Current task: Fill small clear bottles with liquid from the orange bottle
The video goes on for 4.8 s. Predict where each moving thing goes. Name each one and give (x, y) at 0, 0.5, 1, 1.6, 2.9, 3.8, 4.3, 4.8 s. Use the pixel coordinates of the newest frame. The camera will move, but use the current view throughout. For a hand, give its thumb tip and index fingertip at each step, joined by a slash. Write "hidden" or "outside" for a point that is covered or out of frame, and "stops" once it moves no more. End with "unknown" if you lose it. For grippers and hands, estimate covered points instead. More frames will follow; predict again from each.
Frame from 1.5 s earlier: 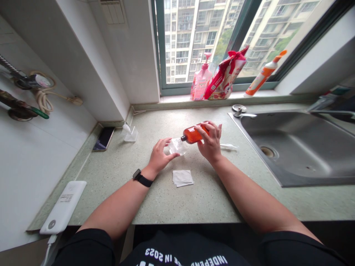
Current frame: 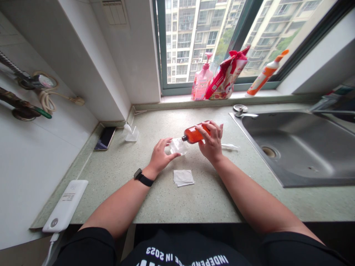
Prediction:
right hand: (203, 139)/(195, 126) (202, 139)/(195, 126) (203, 138)/(195, 126) (203, 138)/(195, 126) (203, 138)/(195, 126) (203, 138)/(195, 126) (201, 139)/(194, 126) (195, 137)/(203, 124)

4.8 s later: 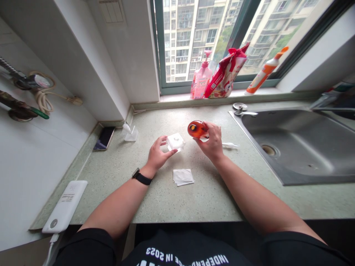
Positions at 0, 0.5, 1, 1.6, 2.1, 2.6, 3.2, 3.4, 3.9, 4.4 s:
small clear square bottle: (175, 143) (173, 143) (173, 143) (173, 142) (173, 144) (179, 150) (177, 151) (176, 151) (177, 151) (174, 147)
folded white tissue: (183, 177) (183, 177) (183, 177) (182, 177) (187, 144) (185, 144) (185, 148) stops
left hand: (177, 151)/(168, 138) (174, 150)/(166, 139) (175, 150)/(167, 139) (175, 150)/(166, 138) (176, 152)/(168, 139) (181, 159)/(176, 144) (181, 159)/(177, 144) (182, 159)/(178, 144) (181, 159)/(177, 144) (179, 155)/(171, 141)
right hand: (195, 136)/(202, 123) (191, 138)/(201, 126) (207, 130)/(215, 120) (185, 173)/(182, 171) (192, 145)/(193, 143) (190, 149)/(183, 145) (187, 151)/(181, 149) (187, 151)/(180, 151) (190, 149)/(182, 146) (187, 148)/(182, 144)

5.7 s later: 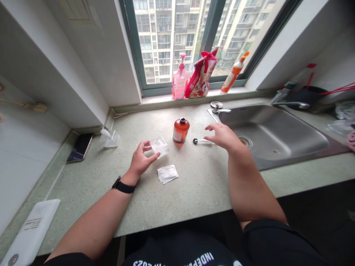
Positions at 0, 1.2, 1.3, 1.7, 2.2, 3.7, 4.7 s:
white pump top: (206, 141) (184, 126) (178, 123) (175, 131) (170, 136) (163, 141) (164, 144)
left hand: (160, 154)/(151, 144) (162, 157)/(155, 146) (162, 157)/(155, 146) (163, 157)/(155, 146) (163, 157)/(156, 145) (160, 158)/(158, 143) (160, 160)/(159, 144)
right hand: (204, 137)/(204, 132) (189, 130)/(189, 127) (180, 126)/(180, 123) (179, 134)/(174, 130) (174, 140)/(167, 138) (163, 146)/(161, 146) (170, 150)/(162, 143)

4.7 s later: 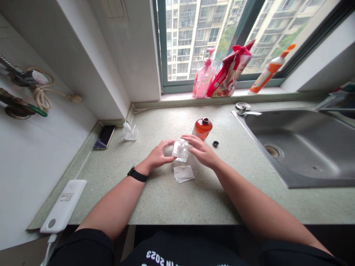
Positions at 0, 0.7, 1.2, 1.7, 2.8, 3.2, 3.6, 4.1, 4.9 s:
small clear square bottle: (180, 151) (180, 151) (179, 151) (180, 151) (236, 132) (227, 130) stops
small clear square bottle: (131, 134) (131, 134) (131, 134) (131, 134) (131, 134) (131, 134) (131, 134) (131, 134) (174, 144)
white pump top: (182, 143) (182, 143) (181, 143) (182, 143) (245, 124) (235, 122) (234, 122) (235, 121) (237, 119)
white pump top: (126, 126) (126, 126) (126, 126) (126, 126) (126, 126) (126, 126) (126, 126) (126, 126) (181, 141)
left hand: (177, 158)/(177, 143) (178, 159)/(177, 143) (178, 159)/(177, 143) (179, 158)/(176, 144) (169, 144)/(171, 140) (170, 144)/(171, 141) (161, 135)/(163, 137) (122, 126)/(112, 126) (182, 155)/(175, 136)
right hand: (188, 149)/(181, 142) (190, 149)/(182, 144) (182, 151)/(177, 144) (178, 149)/(181, 147) (238, 123)/(244, 125) (231, 123)/(236, 125) (233, 120)/(239, 122) (236, 126)/(235, 123) (187, 150)/(188, 141)

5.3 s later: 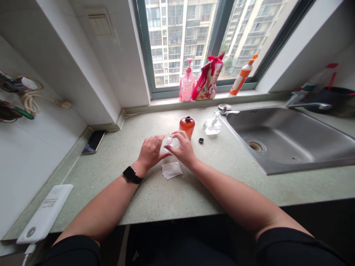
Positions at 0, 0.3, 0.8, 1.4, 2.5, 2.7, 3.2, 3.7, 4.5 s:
small clear square bottle: (166, 146) (165, 145) (164, 146) (164, 146) (164, 147) (164, 147) (159, 143) stops
white pump top: (174, 142) (174, 141) (173, 141) (173, 141) (173, 143) (175, 143) (178, 138) (204, 129) (214, 141)
left hand: (172, 153)/(166, 137) (171, 152)/(165, 137) (170, 152)/(164, 137) (171, 152)/(164, 138) (168, 152)/(165, 139) (166, 150)/(165, 137) (161, 148)/(159, 135) (163, 148)/(156, 133) (161, 146)/(152, 133)
right hand: (164, 145)/(170, 141) (163, 143)/(168, 141) (169, 145)/(169, 140) (167, 146)/(169, 141) (166, 147)/(169, 141) (169, 145)/(169, 141) (178, 141)/(177, 138) (198, 133)/(195, 128) (215, 147)/(214, 141)

